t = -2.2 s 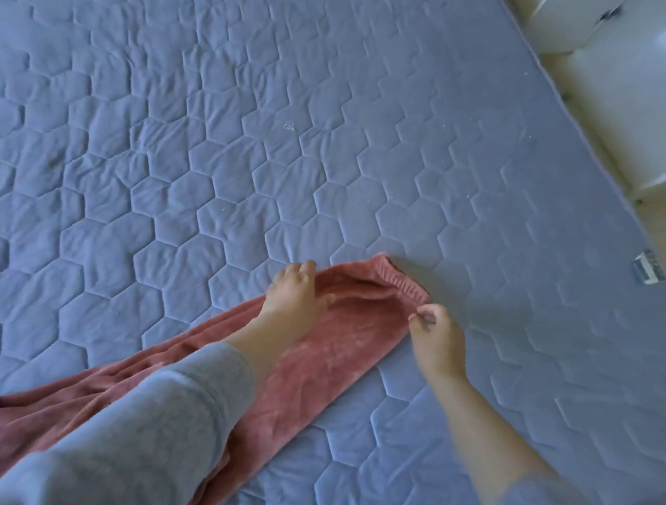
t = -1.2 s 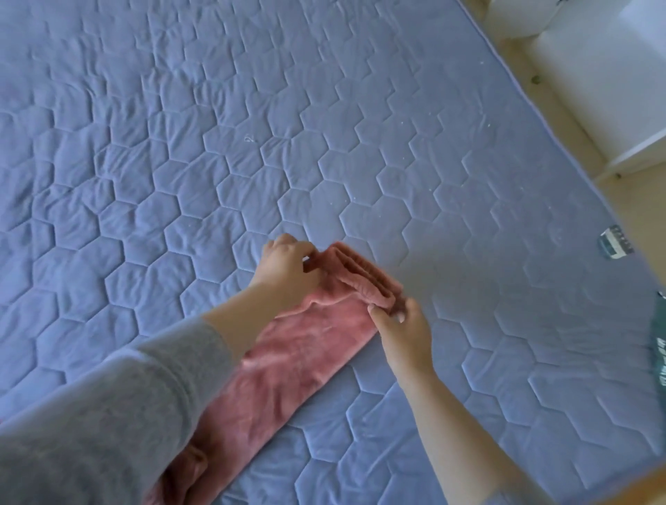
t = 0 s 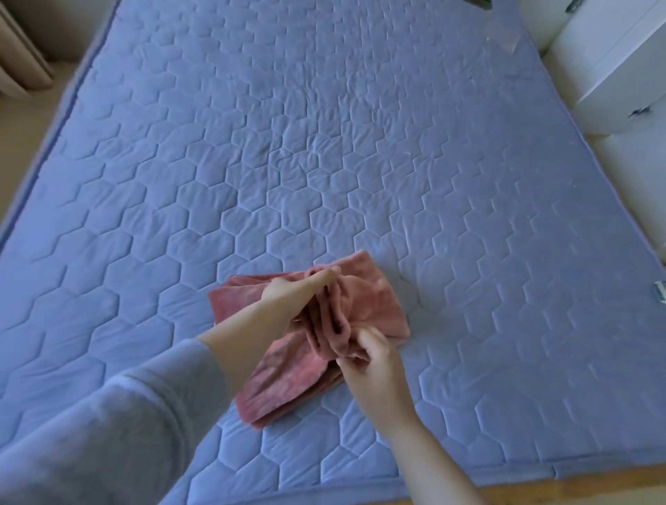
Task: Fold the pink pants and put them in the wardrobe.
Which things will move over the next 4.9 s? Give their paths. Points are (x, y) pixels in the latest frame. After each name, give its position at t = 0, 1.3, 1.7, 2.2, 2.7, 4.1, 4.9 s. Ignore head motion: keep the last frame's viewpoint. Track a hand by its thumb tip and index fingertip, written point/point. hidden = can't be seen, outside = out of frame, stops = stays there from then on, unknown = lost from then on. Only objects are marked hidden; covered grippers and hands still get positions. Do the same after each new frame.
pink fleece pants: (310, 335) (302, 334) (296, 334) (297, 334) (297, 334) (287, 154) hidden
left hand: (346, 270)/(328, 288) (254, 328)/(248, 332) (242, 373)/(237, 350) (243, 344)/(241, 343) (246, 339)/(232, 351) (92, 66)/(111, 97) unknown
right hand: (344, 355)/(335, 345) (352, 358)/(350, 351) (339, 343)/(349, 330) (276, 334)/(285, 300) (321, 291)/(349, 268) (466, 100)/(477, 152) unknown

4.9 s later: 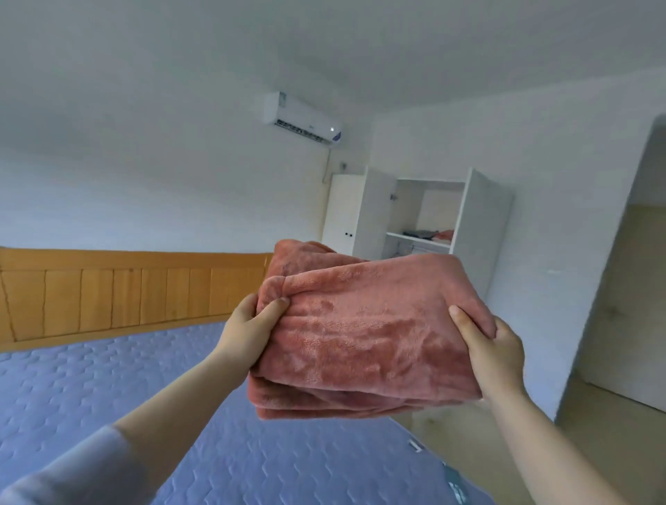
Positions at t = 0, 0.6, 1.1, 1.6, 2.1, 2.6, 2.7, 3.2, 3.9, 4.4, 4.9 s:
pink fleece pants: (366, 331) (528, 376) outside hidden outside outside outside outside outside (650, 306) (589, 289)
left hand: (285, 295)/(282, 298) (401, 294)/(405, 293) (650, 399)/(638, 397) outside outside outside outside outside (643, 296)/(635, 297) (610, 287)/(603, 287) (560, 274)/(553, 274)
right hand: (455, 306)/(457, 320) outside unknown

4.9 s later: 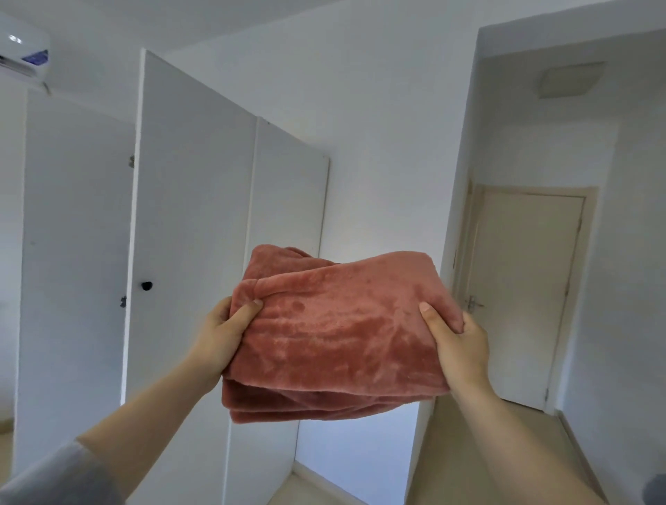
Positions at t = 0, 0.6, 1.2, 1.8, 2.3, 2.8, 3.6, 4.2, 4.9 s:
pink fleece pants: (338, 333) (292, 292) (110, 279) outside outside outside (69, 228) (155, 221) (201, 230)
left hand: (260, 297)/(258, 296) (237, 275)/(229, 274) (11, 266)/(5, 267) outside outside outside (22, 212)/(23, 213) (128, 209)/(133, 209) (188, 216)/(192, 222)
right hand: (423, 304)/(427, 313) (341, 266)/(344, 272) (179, 245)/(183, 254) (30, 241)/(33, 248) outside (2, 219)/(8, 227) (112, 217)/(116, 222) (181, 210)/(187, 216) (207, 215)/(222, 211)

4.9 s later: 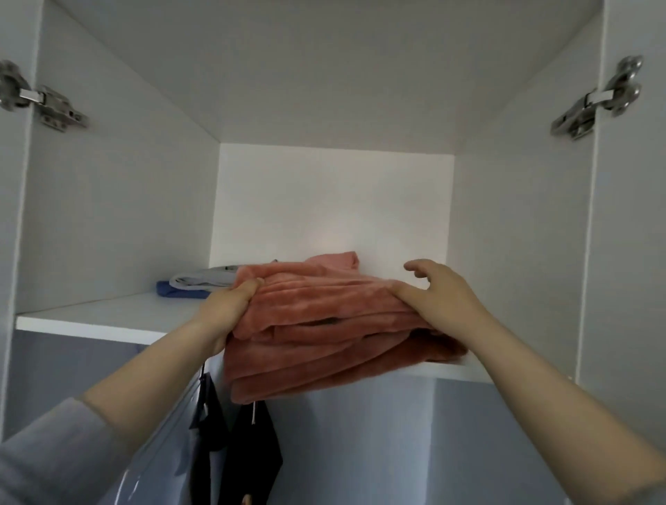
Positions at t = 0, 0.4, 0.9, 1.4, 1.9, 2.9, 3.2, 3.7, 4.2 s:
pink fleece pants: (333, 325) (329, 321) (320, 325) (319, 327) (346, 320) (424, 313) (423, 315) (426, 307) (425, 302)
left hand: (264, 278)/(264, 293) (260, 288)/(254, 253) (253, 311)/(278, 297) (312, 348)/(322, 315) (315, 354)/(346, 302) (408, 344)/(430, 297) (415, 333)/(432, 292) (421, 322)/(433, 289) (413, 316)/(426, 286)
right hand: (387, 280)/(403, 263) (242, 391)/(272, 291) (306, 341)/(296, 320) (335, 362)/(307, 299) (382, 357)/(374, 312) (431, 333)/(431, 287) (419, 328)/(429, 296) (430, 318)/(432, 296) (427, 313)/(424, 292)

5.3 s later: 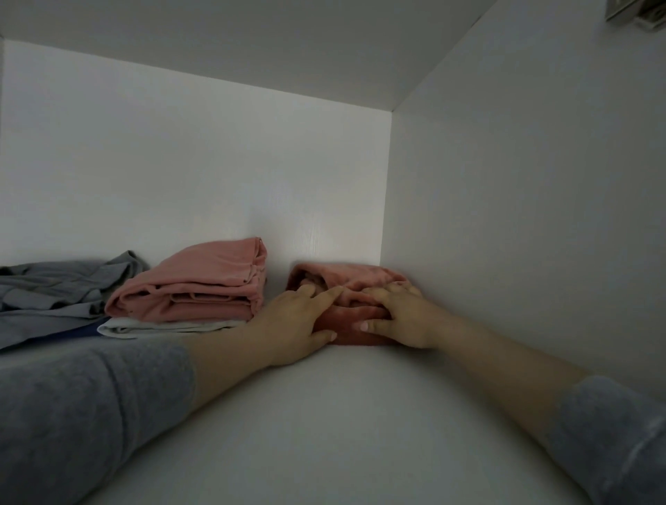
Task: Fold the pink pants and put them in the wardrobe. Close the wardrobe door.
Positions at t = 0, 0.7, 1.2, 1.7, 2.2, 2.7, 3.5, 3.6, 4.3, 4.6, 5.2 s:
pink fleece pants: (351, 304) (346, 320) stops
left hand: (339, 328)/(344, 278) (340, 317)/(336, 306) unknown
right hand: (357, 325)/(356, 291) (394, 297)/(390, 292) unknown

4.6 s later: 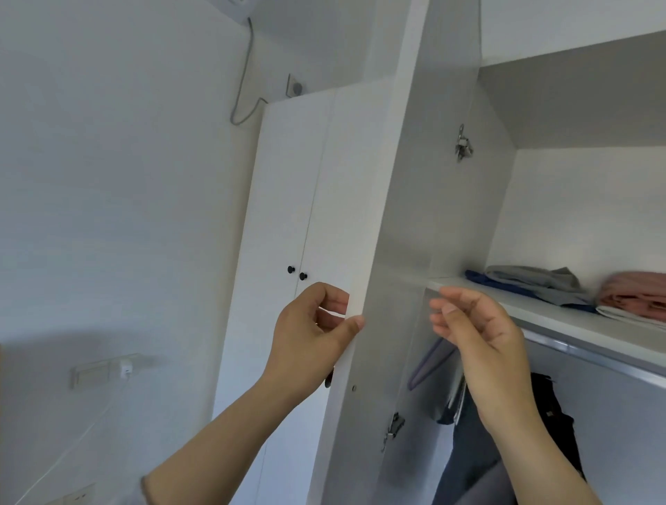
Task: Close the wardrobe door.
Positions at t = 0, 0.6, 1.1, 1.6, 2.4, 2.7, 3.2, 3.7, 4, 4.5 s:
white wardrobe door: (406, 260) (487, 286) (553, 303) (549, 292) (526, 283) (524, 284) (542, 289) stops
left hand: (360, 315)/(351, 307) (500, 360)/(483, 328) (653, 391)/(603, 305) (664, 380)/(638, 312) (623, 378)/(629, 320) (633, 374)/(629, 321) outside unknown
right hand: (447, 306)/(441, 293) (585, 342)/(579, 327) outside outside outside outside outside unknown

